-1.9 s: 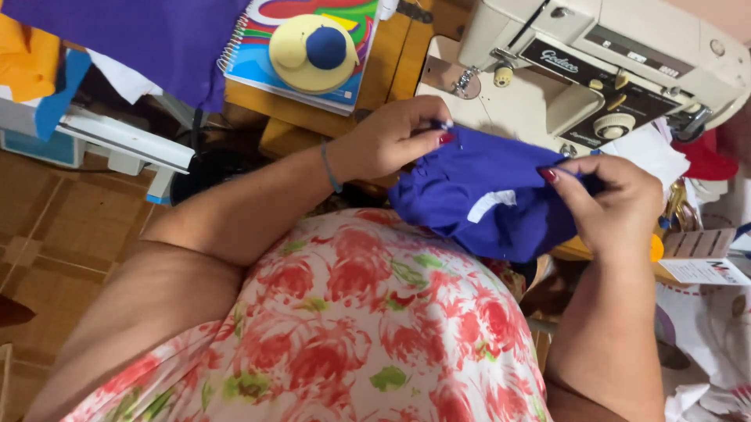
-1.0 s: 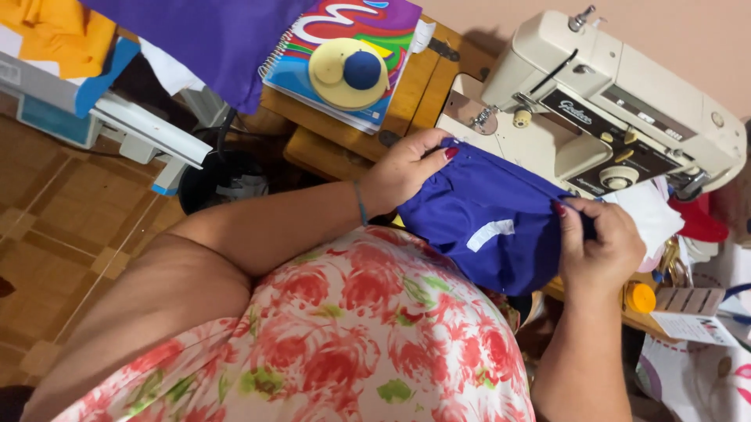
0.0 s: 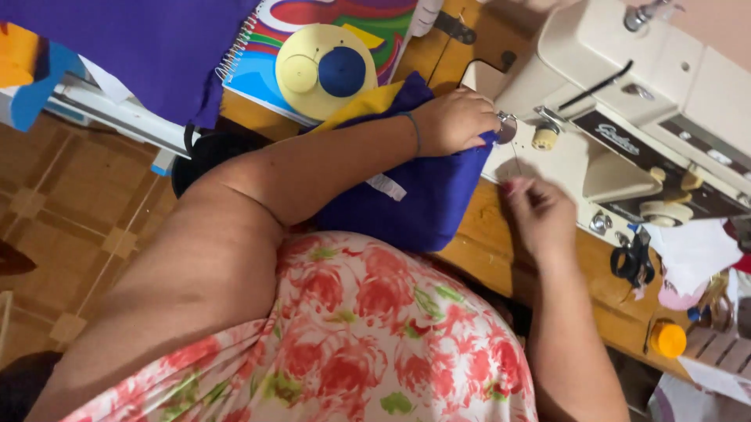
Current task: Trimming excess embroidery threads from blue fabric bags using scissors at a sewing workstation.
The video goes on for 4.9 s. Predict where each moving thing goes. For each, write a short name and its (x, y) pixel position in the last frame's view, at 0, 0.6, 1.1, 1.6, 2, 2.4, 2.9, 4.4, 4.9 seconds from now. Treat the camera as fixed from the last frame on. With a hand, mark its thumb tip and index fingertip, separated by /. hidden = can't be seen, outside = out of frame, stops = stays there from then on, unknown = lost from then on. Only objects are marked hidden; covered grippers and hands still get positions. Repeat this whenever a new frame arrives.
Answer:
blue fabric bag with yellow strap: (405, 176) (412, 166) (412, 164) (412, 163) (399, 144) (400, 144) (401, 142) (397, 134) (395, 135)
left hand: (489, 146)/(494, 128) (488, 140)/(490, 129) (493, 133)/(493, 115) (496, 146)/(489, 115) (476, 177)/(486, 145) (468, 183)/(485, 148) (466, 184)/(483, 151) (468, 162)/(482, 133) (468, 163)/(486, 130)
right hand: (515, 183)/(510, 189) (501, 139)/(501, 141) (526, 108)/(536, 109) (493, 159)/(484, 145) (482, 170)/(487, 151) (512, 164)/(534, 149) (509, 161)/(520, 130) (624, 78)/(600, 63) (555, 86)/(546, 96)

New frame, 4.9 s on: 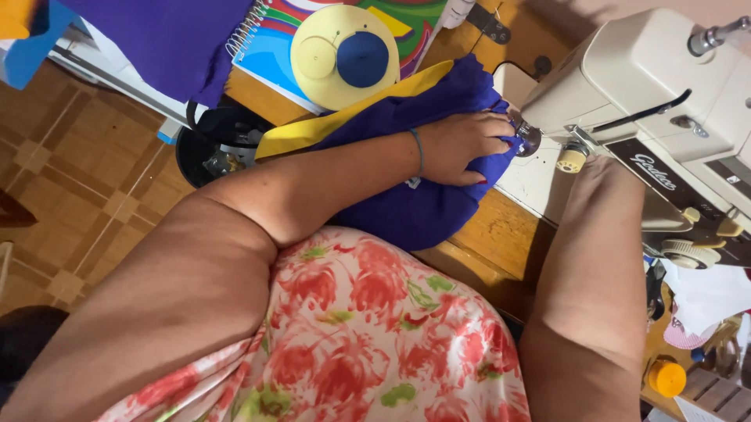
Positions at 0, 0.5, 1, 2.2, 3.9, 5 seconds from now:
right hand: (589, 112)/(576, 119) (535, 154)/(558, 164) (545, 143)/(554, 159) (578, 144)/(572, 145) (683, 251)/(742, 270) unknown

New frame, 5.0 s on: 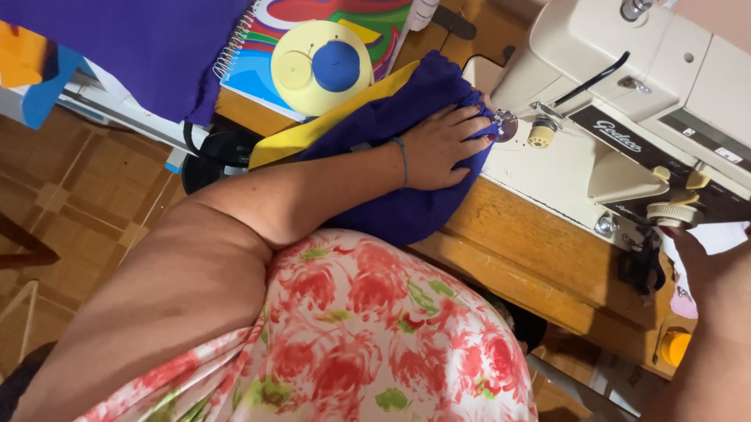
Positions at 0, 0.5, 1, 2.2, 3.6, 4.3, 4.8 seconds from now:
left hand: (466, 171)/(490, 143) (469, 170)/(494, 140) (467, 172)/(490, 139) (414, 256)/(427, 229) (461, 189)/(480, 178) (462, 196)/(488, 158) (460, 192)/(480, 155)

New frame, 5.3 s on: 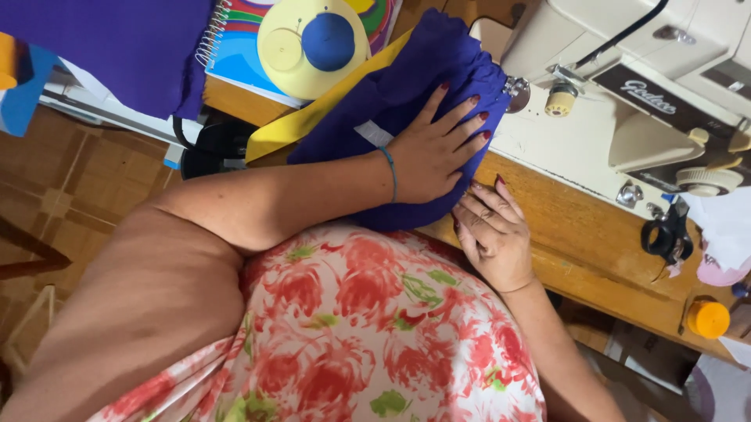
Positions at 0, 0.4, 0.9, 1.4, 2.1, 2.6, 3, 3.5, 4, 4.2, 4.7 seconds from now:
blue fabric bag with yellow strap: (407, 115) (405, 119) (406, 117) (410, 112) (417, 96) (420, 88) (420, 91) (421, 84) (426, 76) (427, 72) (435, 61)
left hand: (462, 174)/(489, 135) (457, 186)/(483, 136) (459, 188)/(481, 129) (463, 181)/(484, 122) (473, 164)/(494, 108) (475, 155)/(497, 95) (470, 163)/(486, 126) (468, 158)/(487, 118) (470, 148)/(492, 108) (470, 145)/(493, 103) (477, 128)/(501, 90)
right hand: (457, 216)/(453, 210) (483, 190)/(480, 162) (469, 171)/(480, 137) (467, 163)/(483, 134) (486, 164)/(479, 141) stops

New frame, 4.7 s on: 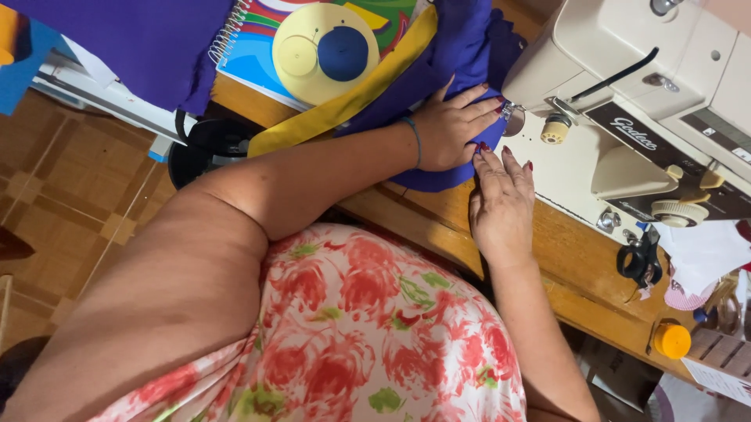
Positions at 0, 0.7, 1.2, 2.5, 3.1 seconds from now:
left hand: (474, 146)/(498, 112) (471, 152)/(491, 137) (469, 150)/(487, 139) (454, 181)/(486, 148) (431, 166)/(459, 153)
right hand: (482, 184)/(476, 155) (494, 180)/(488, 156) (487, 180)/(475, 171) (467, 178)/(460, 163) (424, 210)/(440, 174)

